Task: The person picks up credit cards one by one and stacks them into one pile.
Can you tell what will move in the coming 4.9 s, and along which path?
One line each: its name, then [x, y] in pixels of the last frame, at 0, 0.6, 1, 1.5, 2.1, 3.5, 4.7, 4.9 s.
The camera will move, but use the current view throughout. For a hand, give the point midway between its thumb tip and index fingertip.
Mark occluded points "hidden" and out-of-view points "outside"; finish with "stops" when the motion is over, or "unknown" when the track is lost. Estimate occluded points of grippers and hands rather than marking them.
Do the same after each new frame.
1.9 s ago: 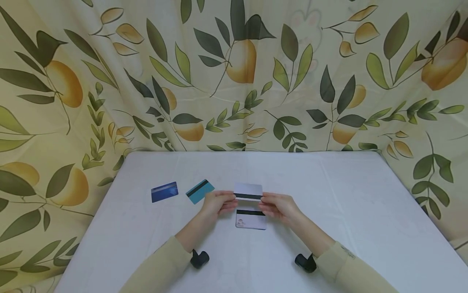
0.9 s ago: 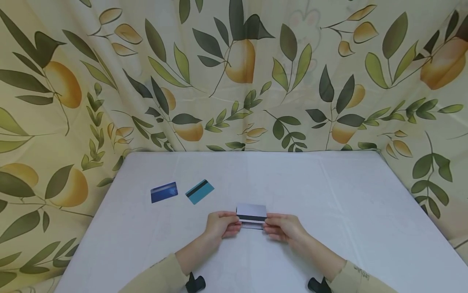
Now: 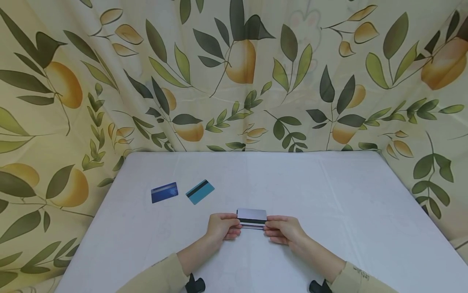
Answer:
left hand: [248, 218] [247, 219] [247, 219] [247, 220] [246, 221] [236, 214] [191, 197] [188, 197]
right hand: [274, 220] [273, 220] [274, 221] [273, 222] [273, 222] [274, 211] [238, 177] [234, 176]

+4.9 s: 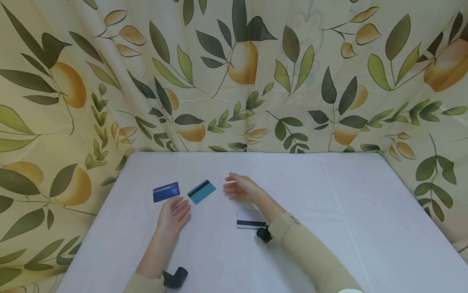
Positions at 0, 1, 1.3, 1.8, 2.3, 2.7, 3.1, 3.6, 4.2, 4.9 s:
left hand: [189, 197] [192, 200] [194, 199] [195, 199] [194, 200] [195, 200] [197, 200] [199, 200] [202, 200] [205, 200]
right hand: [236, 176] [227, 177] [227, 178] [227, 179] [227, 179] [228, 179] [228, 179] [228, 179] [228, 183] [229, 191]

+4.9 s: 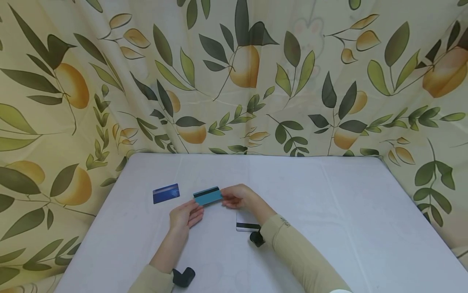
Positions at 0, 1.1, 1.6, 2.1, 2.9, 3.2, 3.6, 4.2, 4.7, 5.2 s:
teal card with black stripe: [208, 196] [223, 196] [234, 200] [245, 208] [251, 216] [251, 217] stops
left hand: [205, 202] [219, 201] [229, 204] [239, 210] [247, 218] stops
right hand: [229, 193] [246, 195] [257, 201] [267, 210] [273, 219] stops

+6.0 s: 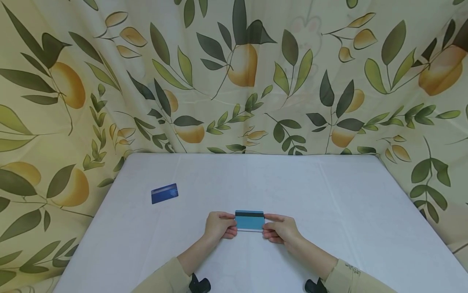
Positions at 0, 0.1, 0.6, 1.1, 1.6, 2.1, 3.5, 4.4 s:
left hand: [245, 220] [245, 220] [238, 211] [213, 202] [181, 196] [155, 191] [147, 188] [152, 192]
right hand: [271, 221] [271, 220] [276, 208] [266, 196] [253, 187] [234, 185] [196, 182] [197, 183]

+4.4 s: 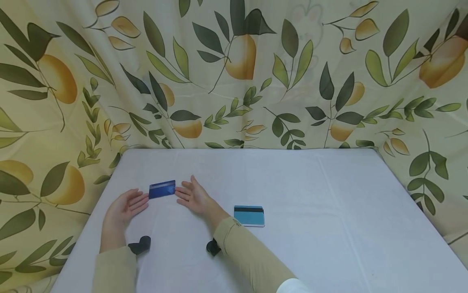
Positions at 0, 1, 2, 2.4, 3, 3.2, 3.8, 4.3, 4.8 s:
dark blue card: [162, 190] [167, 192] [171, 195] [171, 193] [176, 189] [179, 188] [187, 187] [201, 191] [213, 196]
left hand: [150, 189] [155, 190] [164, 195] [168, 197] [173, 194] [176, 193] [184, 193] [197, 196] [209, 199]
right hand: [195, 179] [200, 180] [197, 190] [194, 192] [197, 192] [199, 191] [208, 190] [221, 194] [235, 200]

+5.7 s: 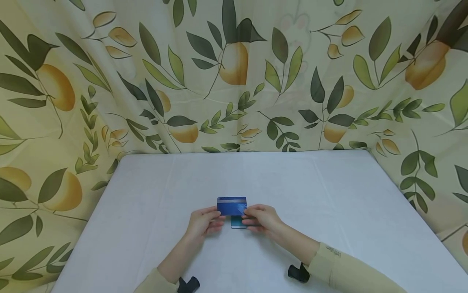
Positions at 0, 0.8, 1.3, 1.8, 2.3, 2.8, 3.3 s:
dark blue card: [232, 206] [244, 215] [245, 216] stops
left hand: [228, 210] [239, 216] stops
right hand: [253, 210] [264, 218] stops

